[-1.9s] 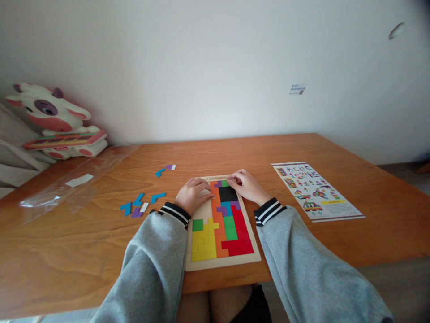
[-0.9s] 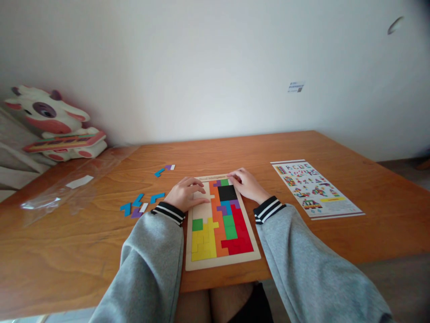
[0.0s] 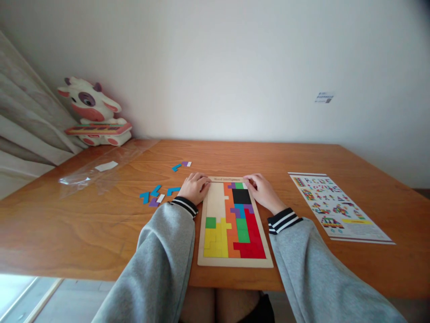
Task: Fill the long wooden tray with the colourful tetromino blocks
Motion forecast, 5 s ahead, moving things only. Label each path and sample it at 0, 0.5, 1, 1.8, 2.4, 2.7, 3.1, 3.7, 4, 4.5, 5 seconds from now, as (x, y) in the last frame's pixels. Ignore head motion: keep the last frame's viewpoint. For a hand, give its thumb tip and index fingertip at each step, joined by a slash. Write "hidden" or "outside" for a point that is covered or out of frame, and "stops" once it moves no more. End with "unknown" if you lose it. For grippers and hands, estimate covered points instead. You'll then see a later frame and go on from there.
purple T-shaped block: (154, 203) (154, 203) (154, 203) hidden hidden (162, 198) (157, 198) (155, 199) (156, 199) (212, 199) (218, 197)
left hand: (208, 184)/(211, 183) (204, 185)/(206, 184) (198, 192)/(198, 186) (184, 188)/(174, 178) (182, 191)/(180, 186) (174, 204)/(172, 185) (167, 206)/(167, 193) (159, 203)/(159, 195) (159, 202)/(156, 193) (211, 197)/(211, 193) (214, 197)/(213, 194)
right hand: (247, 182)/(244, 180) (248, 182)/(245, 180) (249, 182)/(246, 179) (250, 182)/(247, 177) (249, 182)/(247, 177) (250, 182)/(248, 177) (247, 183)/(247, 177) (247, 183)/(247, 177) (248, 183)/(247, 176) (247, 182)/(246, 176) (226, 196)/(223, 193)

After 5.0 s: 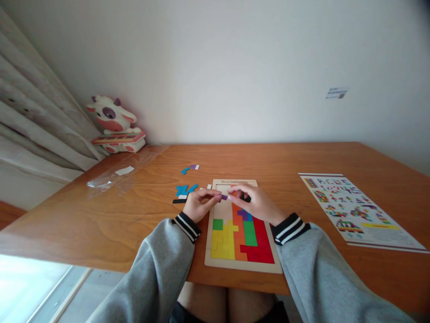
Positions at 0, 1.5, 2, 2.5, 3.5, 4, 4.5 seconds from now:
purple T-shaped block: (224, 197) (226, 219) stops
blue L-shaped block: (193, 188) (193, 188) (194, 189) (194, 187) (227, 206) (222, 199) (219, 204)
left hand: (220, 198)/(219, 196) (198, 194)/(200, 191) (195, 193)/(195, 186) (190, 188)/(194, 186) (223, 213)/(226, 208) (219, 208)/(225, 203) (212, 211)/(223, 205)
right hand: (232, 197)/(229, 194) (231, 202)/(229, 204) (236, 196)/(231, 195) (243, 186)/(240, 181) (241, 188)/(238, 182) (242, 189)/(237, 184) (241, 190)/(236, 185)

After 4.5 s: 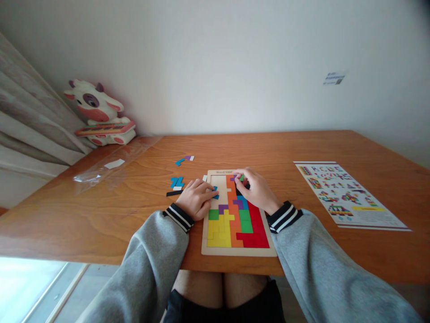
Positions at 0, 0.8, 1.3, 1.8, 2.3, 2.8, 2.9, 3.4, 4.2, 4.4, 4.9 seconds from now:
blue L-shaped block: (216, 194) (214, 202) (213, 204) stops
blue L-shaped block: (179, 182) (179, 182) (179, 182) (179, 182) (188, 186) (190, 182) (191, 182) (222, 191) (220, 194) (220, 196) (218, 190)
left hand: (208, 201)/(219, 195) (207, 205)/(217, 202) (206, 206)/(219, 204) (179, 182)/(175, 171) (190, 188)/(194, 177) (188, 181)/(192, 177) (189, 181)/(193, 178) (217, 191)/(222, 189) (215, 192)/(220, 189) (211, 199)/(222, 194) (212, 197)/(220, 186)
right hand: (238, 180)/(232, 175) (239, 177)/(236, 170) (240, 176)/(237, 171) (241, 176)/(237, 171) (239, 178)/(236, 171) (238, 179)/(236, 172) (238, 178)/(236, 171) (227, 187)/(224, 180) (226, 190)/(223, 187) (225, 194)/(222, 191) (224, 196)/(221, 192)

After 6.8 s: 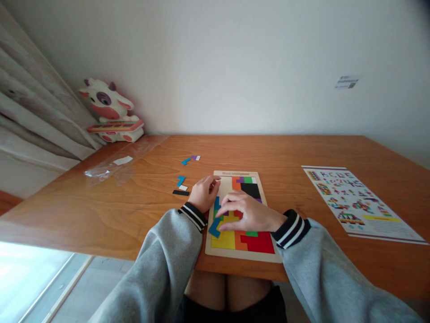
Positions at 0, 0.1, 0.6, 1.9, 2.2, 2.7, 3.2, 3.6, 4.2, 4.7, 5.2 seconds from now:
blue L-shaped block: (215, 228) (215, 228) (219, 231) (234, 183) (233, 186) (228, 194) (228, 205) stops
left hand: (218, 182)/(220, 180) (218, 182)/(218, 180) (218, 184)/(218, 186) (229, 193)/(230, 185) (230, 192)/(228, 185) (216, 183)/(218, 180) (217, 187)/(219, 181) (215, 185)/(218, 180) (215, 183)/(216, 179) (207, 188)/(209, 181) (206, 183)/(209, 182)
right hand: (221, 231)/(217, 218) (218, 240)/(213, 224) (217, 247)/(213, 227) (233, 184)/(236, 181) (232, 186)/(233, 181) (231, 191)/(229, 189) (228, 199)/(226, 201) (233, 190)/(225, 188) (230, 195)/(224, 193) (261, 173)/(258, 171) (259, 174)/(257, 171)

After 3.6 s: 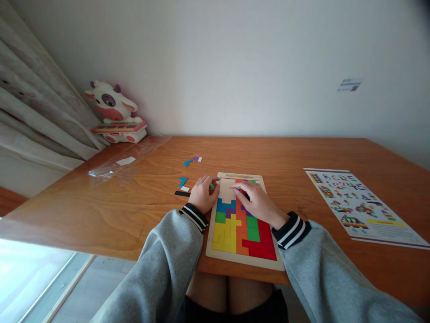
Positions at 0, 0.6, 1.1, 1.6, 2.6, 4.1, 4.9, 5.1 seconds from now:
green square block: (212, 187) (212, 187) (209, 186) (208, 184) (228, 198) stops
left hand: (217, 187)/(220, 182) (216, 184)/(218, 181) (209, 190)/(211, 182) (207, 184)/(211, 183) (221, 200)/(232, 199) (190, 182)/(198, 177) (215, 204)/(229, 199) (214, 198)/(224, 193)
right hand: (234, 192)/(227, 190) (232, 197)/(226, 195) (262, 175)/(260, 172) (261, 176)/(258, 173) (259, 176)/(257, 173) stops

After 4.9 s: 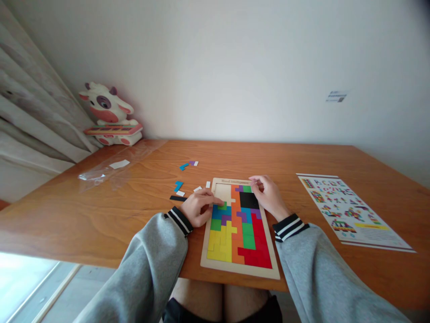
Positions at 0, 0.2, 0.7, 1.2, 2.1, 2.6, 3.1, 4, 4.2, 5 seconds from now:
purple T-shaped block: (191, 163) (191, 163) (191, 163) (190, 166) (193, 180) (196, 181) (209, 183) (236, 189) (234, 191) (230, 199)
left hand: (211, 210)/(225, 204) (210, 203)/(220, 198) (193, 176)/(196, 168) (193, 173)/(195, 168) (202, 183)/(199, 175) (202, 180)/(201, 180) (214, 182)/(212, 179) (235, 196)/(238, 187) (234, 196)/(237, 188) (227, 197)/(229, 196)
right hand: (253, 182)/(250, 180) (252, 182)/(250, 180) (253, 182)/(250, 180) (252, 182)/(249, 179) (252, 182)/(249, 179) (252, 182)/(249, 180) (249, 182)/(246, 180) (236, 191)/(240, 194) (235, 193)/(236, 194) (230, 197)/(229, 199)

